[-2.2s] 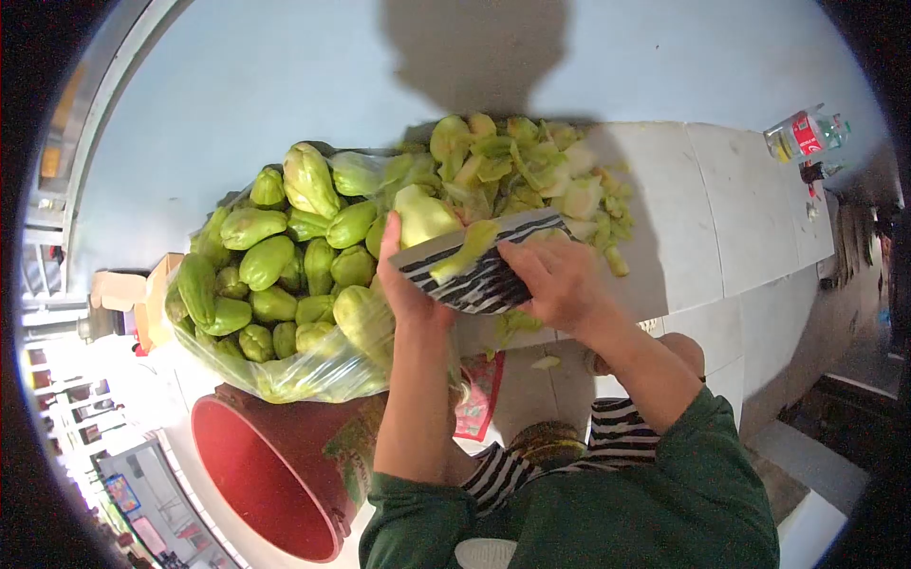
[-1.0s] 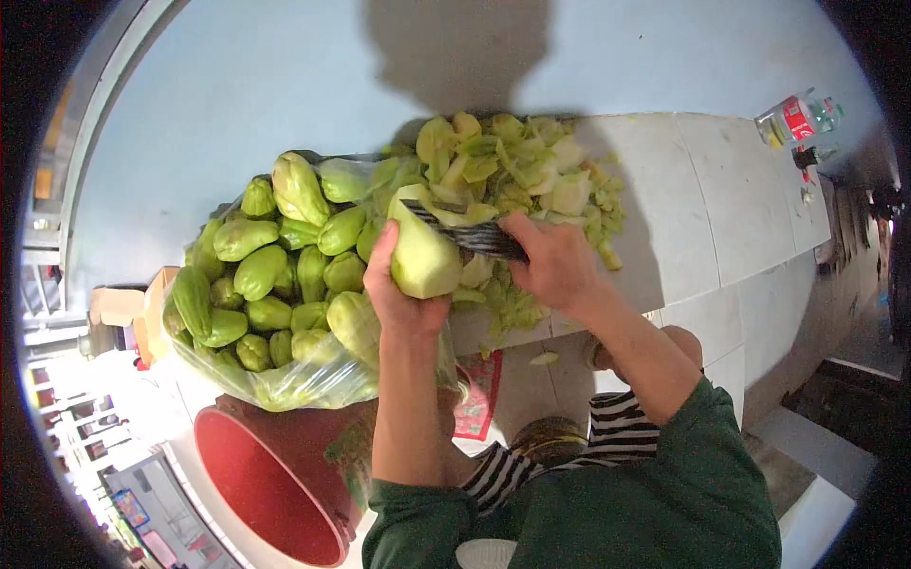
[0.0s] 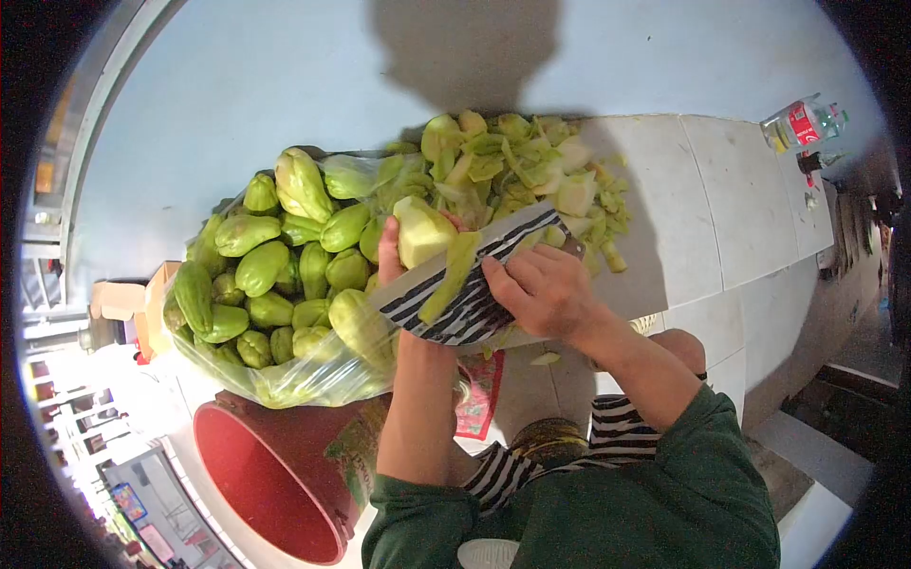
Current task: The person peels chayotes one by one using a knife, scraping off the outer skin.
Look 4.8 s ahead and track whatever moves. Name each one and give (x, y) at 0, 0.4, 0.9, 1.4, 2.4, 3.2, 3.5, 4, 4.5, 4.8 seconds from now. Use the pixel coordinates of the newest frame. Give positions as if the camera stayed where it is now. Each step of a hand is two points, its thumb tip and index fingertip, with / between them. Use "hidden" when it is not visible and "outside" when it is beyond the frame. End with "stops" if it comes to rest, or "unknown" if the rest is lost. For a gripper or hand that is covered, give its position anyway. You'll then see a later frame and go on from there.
peeled pale green chayote: (424, 235) (417, 231) (415, 248) (421, 247) (407, 237) (416, 237) (417, 239) (405, 237) (415, 235) (422, 237)
cleaver with black striped blade: (467, 280) (471, 270) (478, 250) (482, 248) (468, 275) (467, 279) (464, 283) (473, 263) (475, 268) (483, 256)
left hand: (387, 220)/(429, 214) (375, 224)/(413, 204) (374, 223)/(414, 194) (381, 225)/(420, 197) (360, 225)/(420, 208) (377, 227)/(427, 212) (376, 231)/(423, 213) (368, 232)/(412, 213) (381, 227)/(423, 203) (383, 231)/(422, 195)
right hand: (508, 292)/(490, 265) (507, 281)/(496, 251) (516, 283)/(503, 237) (524, 279)/(511, 236) (507, 288)/(490, 259) (502, 289)/(487, 262) (500, 297)/(485, 271) (507, 278)/(494, 246) (508, 293)/(496, 253) (525, 281)/(511, 238)

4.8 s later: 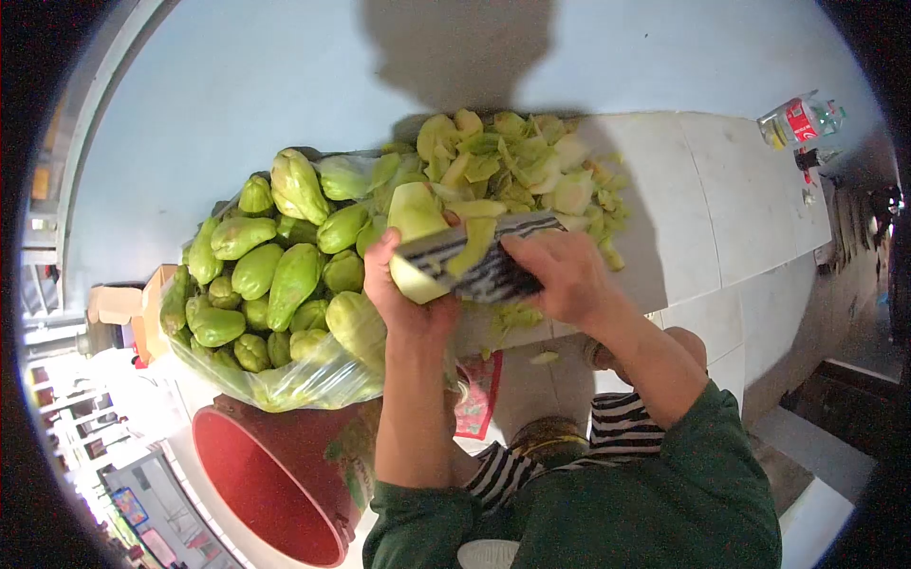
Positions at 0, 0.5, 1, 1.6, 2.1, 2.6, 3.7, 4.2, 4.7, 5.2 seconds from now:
cleaver with black striped blade: (481, 257) (484, 251) (491, 216) (467, 278) (473, 259) (479, 251) (469, 278) (475, 266) (473, 260) (479, 255)
left hand: (380, 233)/(418, 196) (393, 234)/(436, 199) (357, 231)/(408, 192) (382, 226)/(436, 216) (370, 223)/(409, 203) (383, 222)/(414, 201) (371, 224)/(419, 202) (376, 228)/(410, 204) (378, 227)/(415, 202) (391, 229)/(423, 203)
right hand: (524, 282)/(509, 239) (517, 271)/(509, 238) (522, 239)/(517, 213) (499, 294)/(485, 265) (510, 282)/(499, 239) (518, 275)/(503, 235) (499, 293)/(483, 259) (508, 277)/(497, 251) (511, 277)/(508, 250) (516, 277)/(505, 240)

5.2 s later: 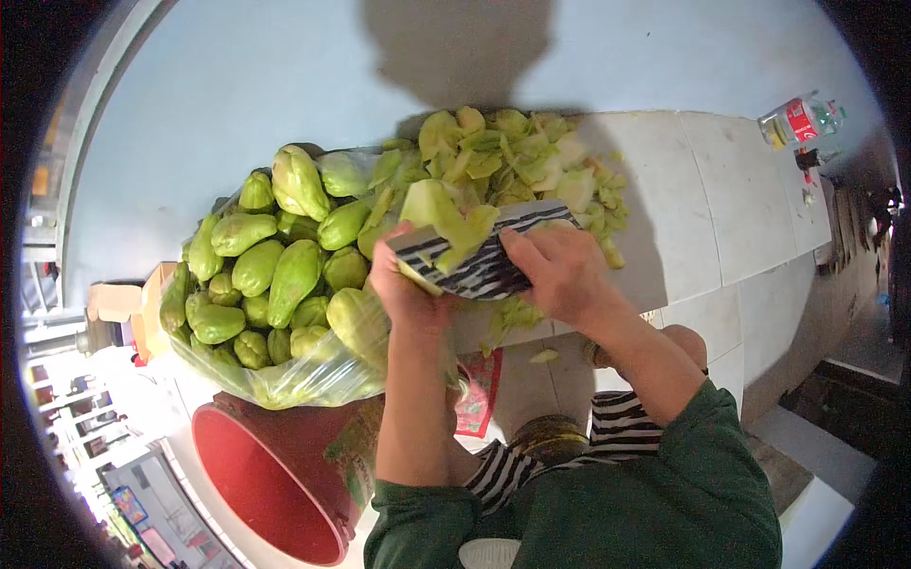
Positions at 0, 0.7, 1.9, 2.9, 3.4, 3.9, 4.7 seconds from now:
cleaver with black striped blade: (481, 252) (492, 219) (478, 250) (476, 261) (477, 262) (476, 257) (508, 198)
left hand: (394, 225)/(426, 199) (367, 220)/(406, 191) (396, 223)/(422, 194) (387, 220)/(428, 195) (386, 224)/(424, 197) (393, 223)/(432, 195) (403, 225)/(440, 199)
right hand: (518, 274)/(508, 236) (531, 240)/(526, 209) (522, 267)/(506, 235) (505, 285)/(494, 244) (510, 280)/(502, 239) (516, 275)/(502, 238) (533, 226)/(536, 207)

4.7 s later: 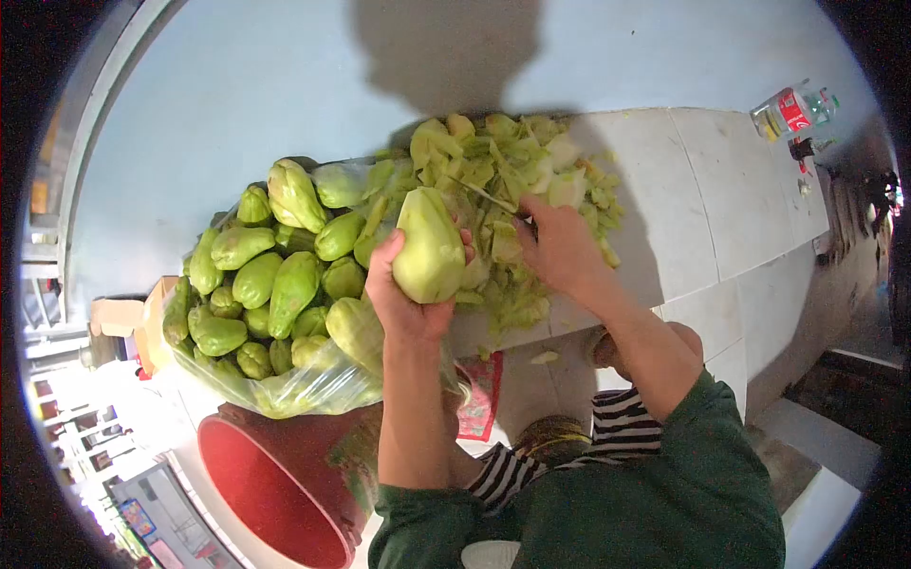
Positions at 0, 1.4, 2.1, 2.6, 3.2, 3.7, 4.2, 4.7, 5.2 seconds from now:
peeled pale green chayote: (428, 246) (410, 244) (419, 241) (402, 238) (409, 242) (404, 249) (408, 243) (425, 246) (414, 231)
cleaver with black striped blade: (498, 203) (473, 246) (486, 209) (467, 277) (462, 281) (480, 242) (483, 238) (481, 229) (486, 208)
left hand: (394, 235)/(429, 207) (372, 229)/(400, 205) (373, 230)/(404, 207) (356, 236)/(401, 206) (370, 233)/(408, 217) (372, 232)/(407, 205) (373, 228)/(406, 203) (388, 231)/(420, 203) (374, 225)/(402, 199)
right hand: (524, 230)/(526, 211) (517, 265)/(500, 228) (521, 234)/(520, 214) (503, 284)/(483, 260) (496, 294)/(477, 269) (510, 256)/(498, 221) (515, 260)/(505, 218) (514, 253)/(501, 225) (517, 232)/(520, 205)

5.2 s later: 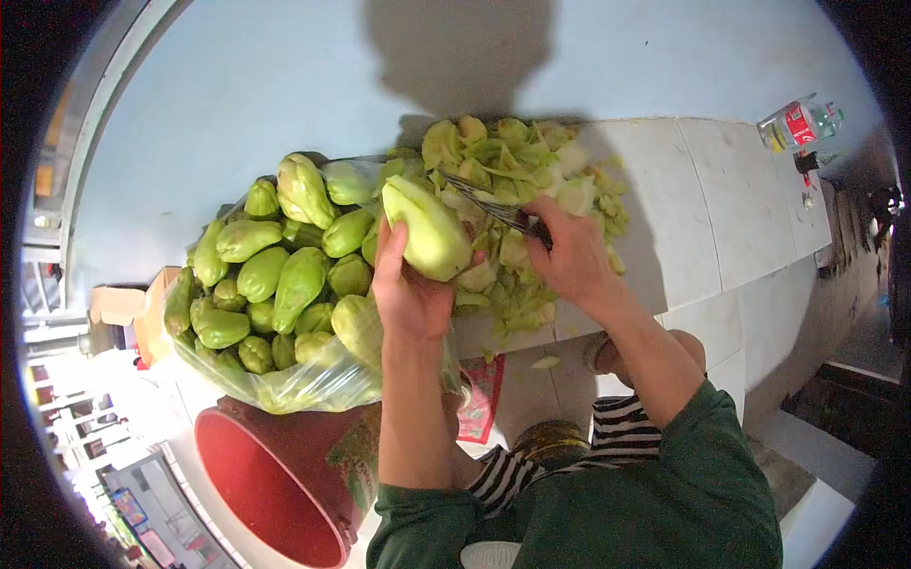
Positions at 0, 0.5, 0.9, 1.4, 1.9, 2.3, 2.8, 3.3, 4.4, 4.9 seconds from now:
peeled pale green chayote: (427, 230) (427, 220) (492, 267) (482, 262) (402, 237) (402, 243) (420, 246) (424, 244) (451, 244) (457, 242)
cleaver with black striped blade: (498, 211) (516, 205) (529, 207) (536, 223) (531, 207) (471, 257) (465, 264) (471, 260) (510, 249) (506, 250)
left hand: (389, 223)/(416, 198) (451, 230)/(412, 197) (500, 299)/(490, 211) (490, 286)/(480, 199) (375, 221)/(396, 194) (367, 218)/(387, 210) (380, 220)/(402, 210) (385, 215)/(401, 209) (443, 237)/(445, 213) (454, 232)/(451, 214)
right hand: (528, 236)/(532, 210) (540, 235)/(541, 198) (546, 236)/(533, 192) (547, 245)/(525, 209) (541, 232)/(540, 199) (490, 281)/(499, 274) (482, 288)/(490, 277) (480, 286)/(496, 279) (508, 262)/(520, 254) (501, 266)/(507, 269)

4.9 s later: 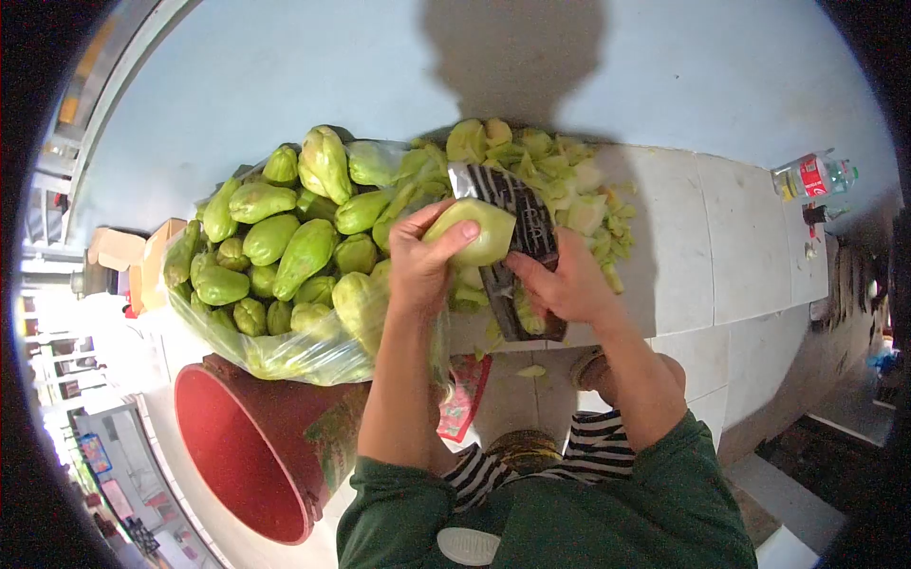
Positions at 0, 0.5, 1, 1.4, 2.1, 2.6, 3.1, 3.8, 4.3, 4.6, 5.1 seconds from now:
peeled pale green chayote: (473, 233) (478, 230) (494, 237) (494, 239) (488, 239) (438, 232) (433, 204) (396, 204) (420, 209) (457, 216) (468, 220)
cleaver with black striped blade: (517, 249) (503, 252) (512, 260) (505, 270) (497, 268) (532, 233) (559, 202) (507, 247) (511, 249) (512, 239) (511, 232)
cut half of peeled chayote: hidden hidden hidden hidden (498, 236) (538, 186) (526, 180) stops
left hand: (473, 223)/(471, 207) (479, 219)/(477, 205) (484, 234)/(491, 205) (501, 237)/(500, 192) (417, 200)/(479, 192) (407, 200)/(435, 191) (387, 206)/(412, 182) (352, 196)/(401, 170) (370, 189)/(416, 169) (415, 195)/(458, 179) (426, 194)/(468, 180)
right hand: (510, 263)/(514, 268) (497, 267)/(502, 258) (511, 279)/(515, 252) (497, 285)/(506, 267) (485, 281)/(495, 270) (535, 209)/(542, 222) (558, 192)/(563, 203) (522, 229)/(530, 255) (515, 236)/(528, 255) (517, 226)/(533, 253) (521, 217)/(527, 251)

